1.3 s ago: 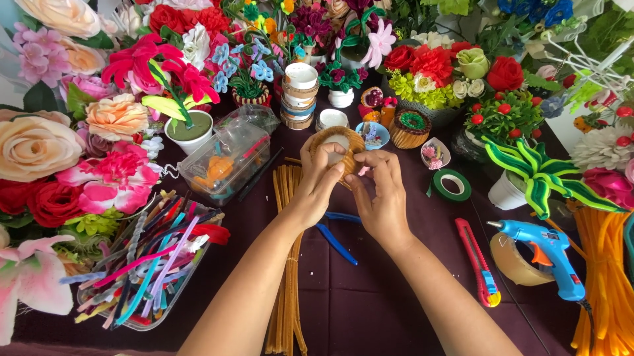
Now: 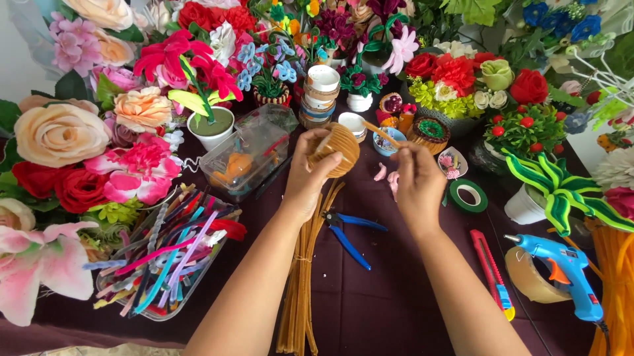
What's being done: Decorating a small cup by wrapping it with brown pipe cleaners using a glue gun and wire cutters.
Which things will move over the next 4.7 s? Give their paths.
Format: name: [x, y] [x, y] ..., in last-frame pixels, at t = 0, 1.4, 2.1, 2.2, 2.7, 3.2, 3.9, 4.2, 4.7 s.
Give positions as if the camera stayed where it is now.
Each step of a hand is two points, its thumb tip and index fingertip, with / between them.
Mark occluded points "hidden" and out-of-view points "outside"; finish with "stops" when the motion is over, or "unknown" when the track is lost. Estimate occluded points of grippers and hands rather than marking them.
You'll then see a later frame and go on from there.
small cup wrapped in brown pipe cleaners: [335, 150] [341, 154] [363, 181] [363, 181] [360, 178] [343, 160] [347, 161] [333, 166] [319, 158]
brown pipe cleaner piece: [381, 134] hidden [375, 224] [376, 224] [368, 220] [367, 203] [366, 179] [365, 166] [361, 131]
left hand: [343, 156]/[330, 135] [346, 149]/[336, 137] [372, 196]/[360, 160] [370, 196]/[359, 162] [370, 201]/[363, 163] [355, 160]/[338, 134] [354, 165]/[346, 138] [342, 163]/[337, 146] [321, 141]/[320, 140]
right hand: [407, 153]/[396, 147] [362, 171]/[358, 171] [375, 180]/[367, 177] [373, 181]/[367, 174] [371, 188]/[369, 185] [362, 182]/[369, 168] [364, 174]/[358, 171] [368, 174]/[372, 170] [346, 256]/[354, 215]

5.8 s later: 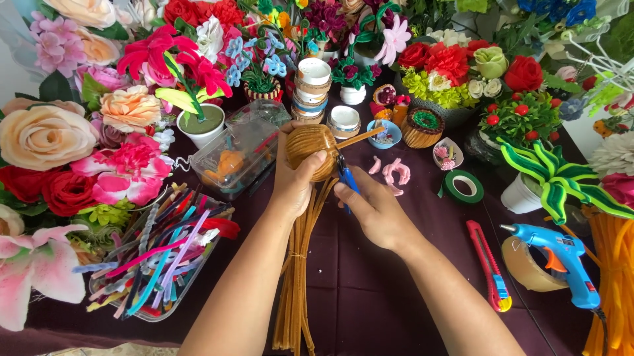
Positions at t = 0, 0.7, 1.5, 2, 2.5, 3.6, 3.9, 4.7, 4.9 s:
small cup wrapped in brown pipe cleaners: [312, 152] [312, 152] [299, 146] [329, 161] [331, 161] [332, 162] [335, 164] stops
blue-handled wire cutters: [346, 179] [344, 183] [336, 215] [342, 224] stops
brown pipe cleaner piece: [361, 137] [361, 137] [359, 167] stops
left hand: [329, 153]/[304, 128] [327, 153]/[304, 128] [306, 140]/[289, 122] [350, 171]/[330, 137] [353, 163]/[333, 139] [329, 158]/[334, 139] [324, 148]/[336, 137] [317, 136]/[341, 139] [314, 134]/[339, 124]
right hand: [336, 185]/[334, 190] [335, 181]/[333, 202] [327, 234]/[346, 206] [354, 169]/[349, 166] [352, 164]/[351, 167] [344, 167]/[342, 168] [349, 167]/[348, 169] [347, 168]/[346, 170] [342, 175]/[343, 175]

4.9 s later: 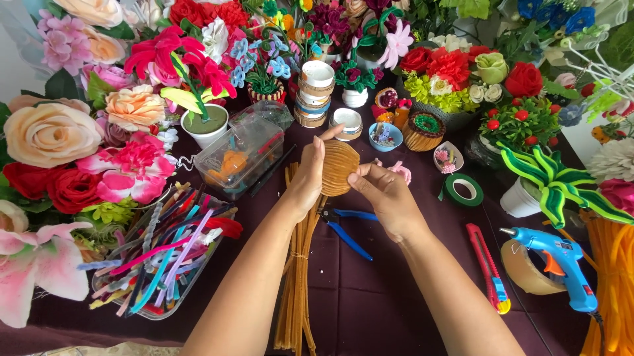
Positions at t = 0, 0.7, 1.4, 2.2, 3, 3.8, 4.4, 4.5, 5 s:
small cup wrapped in brown pipe cleaners: [338, 169] [331, 161] [340, 165] [346, 163] [347, 180] [358, 190] [355, 178] stops
left hand: [319, 135]/[343, 126] [313, 136]/[343, 146] [322, 138]/[342, 138] [326, 138]/[346, 148] [333, 147]/[352, 154] [361, 190]/[367, 163] [354, 181]/[357, 151] [356, 183]/[358, 151] [371, 190]/[364, 151]
right hand: [345, 176]/[346, 177] [372, 160]/[378, 150] [343, 195]/[355, 158] [346, 191]/[374, 143] [330, 213]/[353, 152] [366, 171]/[368, 167] [380, 165]/[377, 161] stops

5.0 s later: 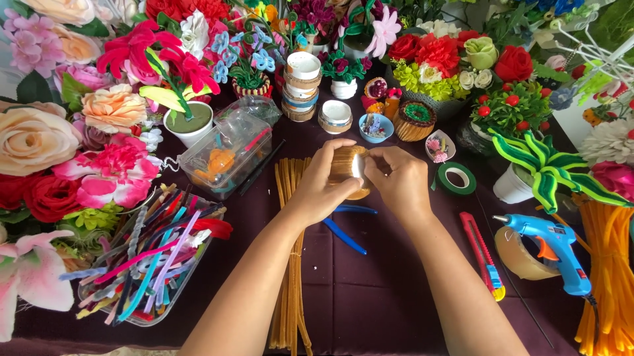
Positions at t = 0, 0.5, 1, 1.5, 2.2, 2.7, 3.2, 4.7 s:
small cup wrapped in brown pipe cleaners: [350, 172] [352, 175] [344, 173] [341, 173] [344, 186] [345, 185] [345, 191] [363, 141]
left hand: [362, 184]/[354, 144] [361, 187]/[357, 145] [343, 153]/[349, 140] [342, 159]/[345, 139] [344, 153]/[352, 167] [340, 149]/[361, 162] [348, 154]/[356, 174] [319, 130]/[315, 130]
right hand: [368, 159]/[369, 156] [369, 156]/[369, 156] [358, 161]/[367, 158] [362, 156]/[362, 148] [354, 163]/[356, 161] [355, 163]/[356, 159] [353, 165]/[355, 164] [371, 168]/[378, 161]

